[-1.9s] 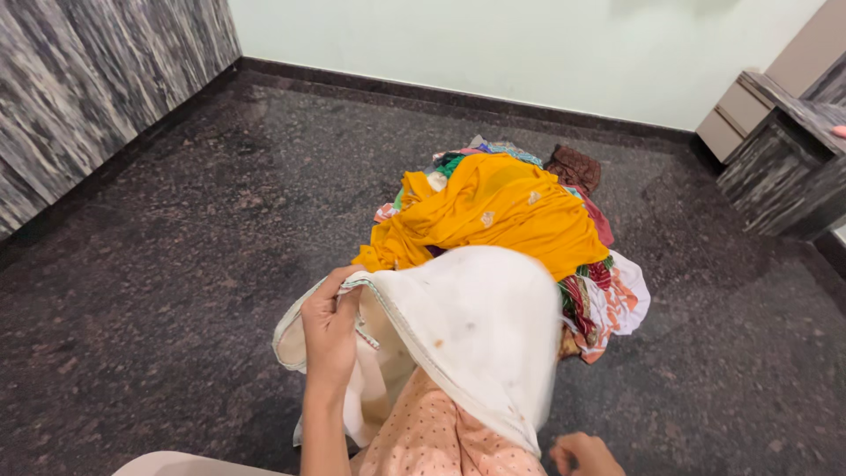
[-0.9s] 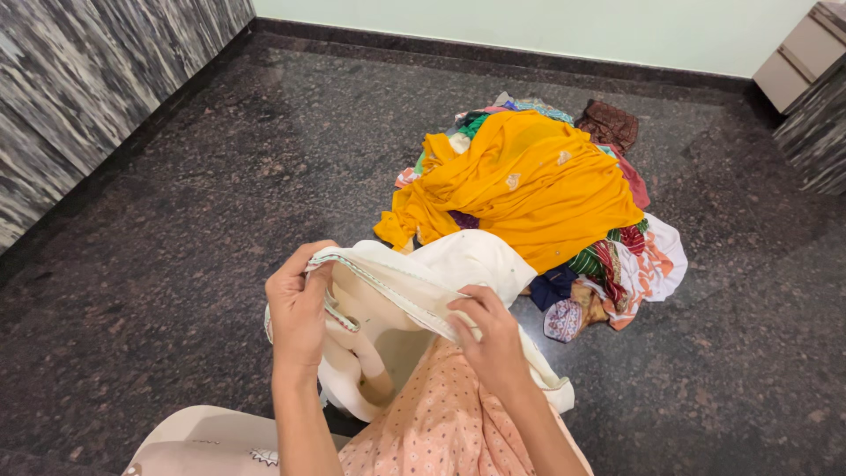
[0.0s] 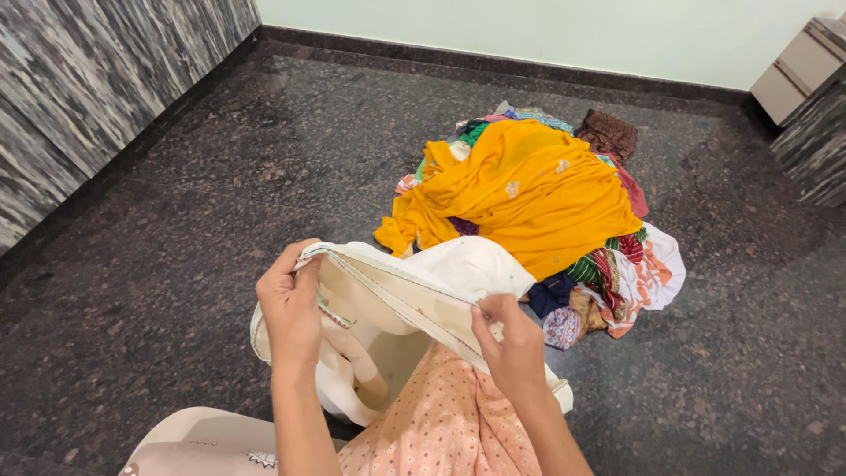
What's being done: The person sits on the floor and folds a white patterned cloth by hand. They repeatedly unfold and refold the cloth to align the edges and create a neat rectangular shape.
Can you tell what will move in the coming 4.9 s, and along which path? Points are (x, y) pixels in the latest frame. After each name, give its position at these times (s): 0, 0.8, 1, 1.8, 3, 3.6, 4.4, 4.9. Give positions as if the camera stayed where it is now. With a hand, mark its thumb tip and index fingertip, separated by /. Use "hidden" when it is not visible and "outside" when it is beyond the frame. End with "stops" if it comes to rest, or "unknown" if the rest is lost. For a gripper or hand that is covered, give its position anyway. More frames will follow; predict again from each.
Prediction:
white embroidered cloth: (403, 297) (396, 304) (392, 306) (388, 304) (428, 307) (415, 311) (447, 317) (436, 307)
left hand: (320, 254)/(329, 249) (312, 255)/(322, 250) (309, 256)/(319, 251) (297, 253)/(306, 250) (378, 268)/(391, 258) (309, 247)/(322, 233) (385, 290)/(397, 276) (380, 282)/(393, 270)
right hand: (476, 309)/(486, 303) (448, 332)/(454, 330) (457, 325)/(465, 330) (461, 324)/(469, 322) (445, 356)/(426, 329) (447, 326)/(464, 320) (562, 412)/(549, 404) (441, 314)/(466, 305)

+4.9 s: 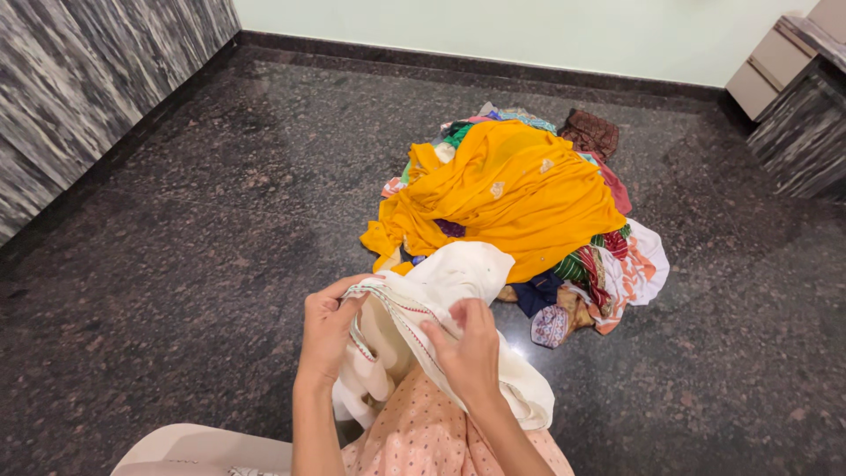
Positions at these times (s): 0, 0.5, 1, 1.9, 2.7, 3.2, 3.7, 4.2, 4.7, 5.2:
white embroidered cloth: (423, 317) (430, 320) (435, 327) (434, 315) (437, 297) (426, 321) (414, 317) (416, 322) (422, 318) (427, 320)
left hand: (366, 294)/(378, 281) (379, 290)/(394, 281) (374, 292)/(389, 283) (353, 290)/(365, 281) (386, 299)/(401, 289) (366, 288)/(381, 278) (332, 277)/(339, 270) (334, 277)/(341, 269) (355, 276)/(361, 267) (371, 280)/(382, 272)
right hand: (428, 325)/(453, 315) (488, 327)/(469, 313) (492, 368)/(491, 341) (567, 382)/(566, 370) (432, 316)/(441, 302) (433, 369)/(441, 365) (545, 378)/(540, 373) (554, 362)/(566, 361) (576, 369)/(578, 364) (450, 375)/(445, 368)

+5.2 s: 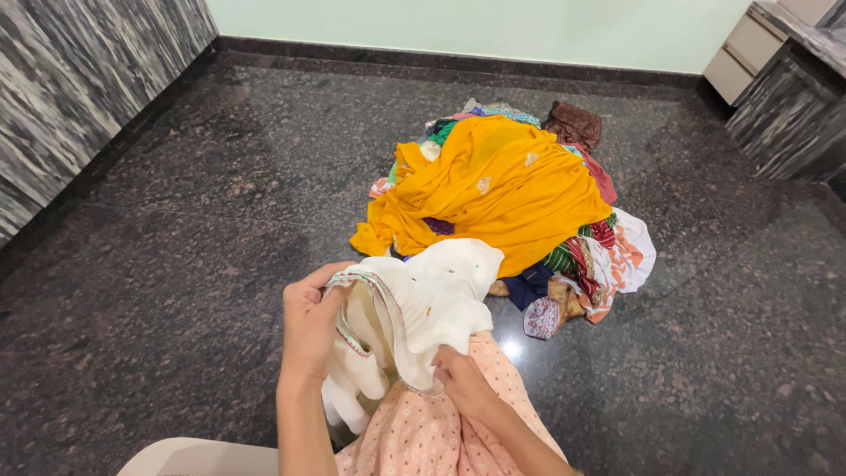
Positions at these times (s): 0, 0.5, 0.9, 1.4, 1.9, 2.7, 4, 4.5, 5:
white embroidered cloth: (412, 317) (391, 313) (405, 294) (304, 155) (54, 56) (166, 54) (277, 354) (267, 368) (253, 348)
left hand: (350, 281)/(362, 272) (288, 283)/(296, 274) (264, 266)/(266, 257) outside unknown
right hand: (440, 371)/(434, 364) (560, 315)/(561, 313) (603, 295)/(602, 284) (617, 81)/(629, 78) outside outside (356, 332)/(366, 321) (341, 332)/(358, 320) (319, 337)/(329, 324)

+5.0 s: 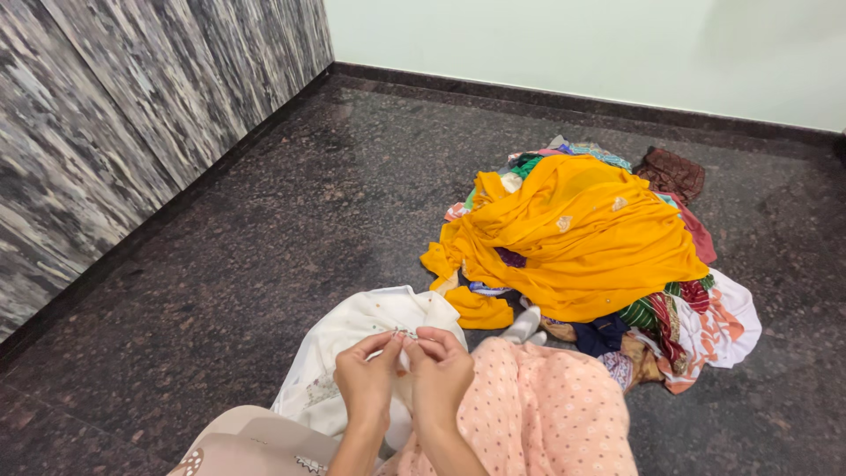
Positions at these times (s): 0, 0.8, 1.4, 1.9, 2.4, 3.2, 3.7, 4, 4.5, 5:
white embroidered cloth: (350, 337) (331, 340) (295, 308) (383, 202) (523, 332) (454, 354) (458, 346) stops
left hand: (398, 339)/(396, 335) (302, 223)/(308, 218) (133, 95)/(147, 97) (92, 118)/(99, 115) (390, 289)/(395, 284) (371, 294)/(374, 286) (375, 287)/(376, 278) stops
right hand: (408, 340)/(417, 330) (246, 437)/(236, 398) (391, 385)/(408, 354) (653, 76)/(667, 74) (693, 454)/(690, 441) (578, 386)/(574, 373) (540, 409)/(547, 399) (557, 402)/(561, 400) (563, 407)/(557, 394) (532, 410)/(536, 399)

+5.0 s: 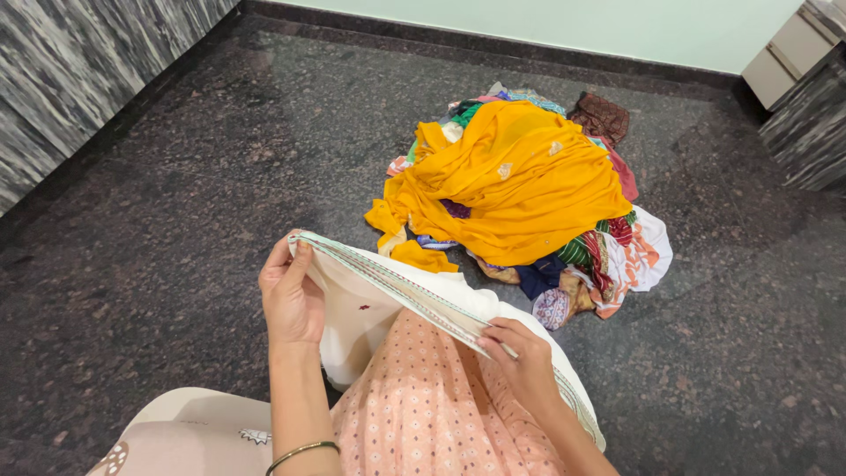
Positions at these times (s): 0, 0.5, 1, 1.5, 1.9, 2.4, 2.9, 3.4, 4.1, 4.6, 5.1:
white embroidered cloth: (399, 294) (397, 293) (400, 291) (398, 293) (397, 294) (398, 290) (395, 288) (397, 286) (383, 291) (419, 321) (429, 249)
left hand: (303, 244)/(304, 235) (302, 245)/(301, 235) (299, 243)/(298, 232) (299, 243)/(298, 232) (295, 242)/(293, 230) (292, 242)/(290, 230) (294, 241)/(293, 231) (292, 243)/(289, 233) (290, 240)/(294, 231) (457, 289)/(452, 286) (353, 155)/(355, 155)
right hand: (482, 344)/(485, 333) (503, 328)/(510, 326) (486, 348)/(490, 335) (496, 335)/(501, 329) (504, 320)/(512, 314) (482, 346)/(486, 338) (494, 337)/(499, 330) (489, 347)/(496, 340) (500, 305)/(503, 297) (451, 273)/(445, 270) (554, 223)/(548, 217)

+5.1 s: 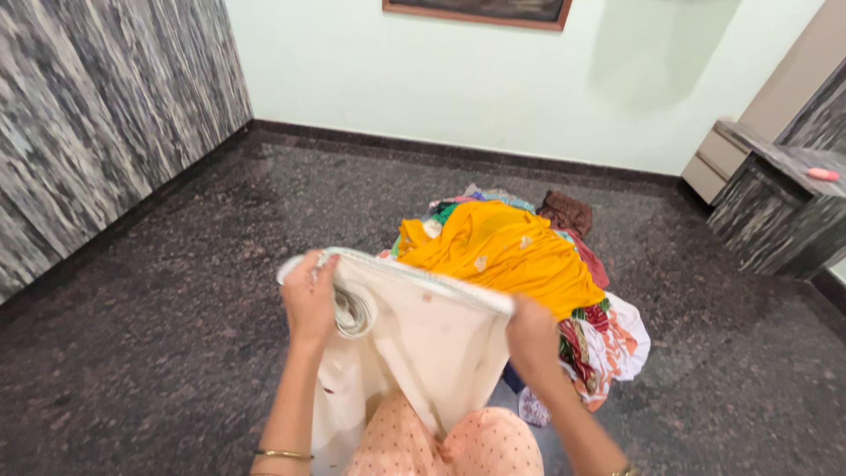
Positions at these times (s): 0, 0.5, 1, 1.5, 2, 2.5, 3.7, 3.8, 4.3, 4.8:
white embroidered cloth: (403, 337) (424, 355) (418, 402) (418, 401) (420, 399) (424, 399) (428, 399) (428, 395) (439, 398) (434, 407)
left hand: (335, 256)/(337, 255) (379, 351)/(387, 337) (386, 394)/(390, 385) (385, 393)/(391, 384) (384, 392)/(391, 384) (388, 390)/(393, 381) (391, 389)/(395, 380) (391, 390)/(396, 381) (398, 397)/(400, 388) (395, 408)/(403, 398)
right hand: (517, 310)/(512, 304) (567, 394)/(552, 375) (492, 444)/(498, 421) (515, 435)/(507, 425) (508, 450)/(511, 432) (561, 443)/(568, 437) (552, 449)/(560, 442) (564, 441)/(570, 434) (609, 413)/(612, 409) (560, 438)/(565, 437)

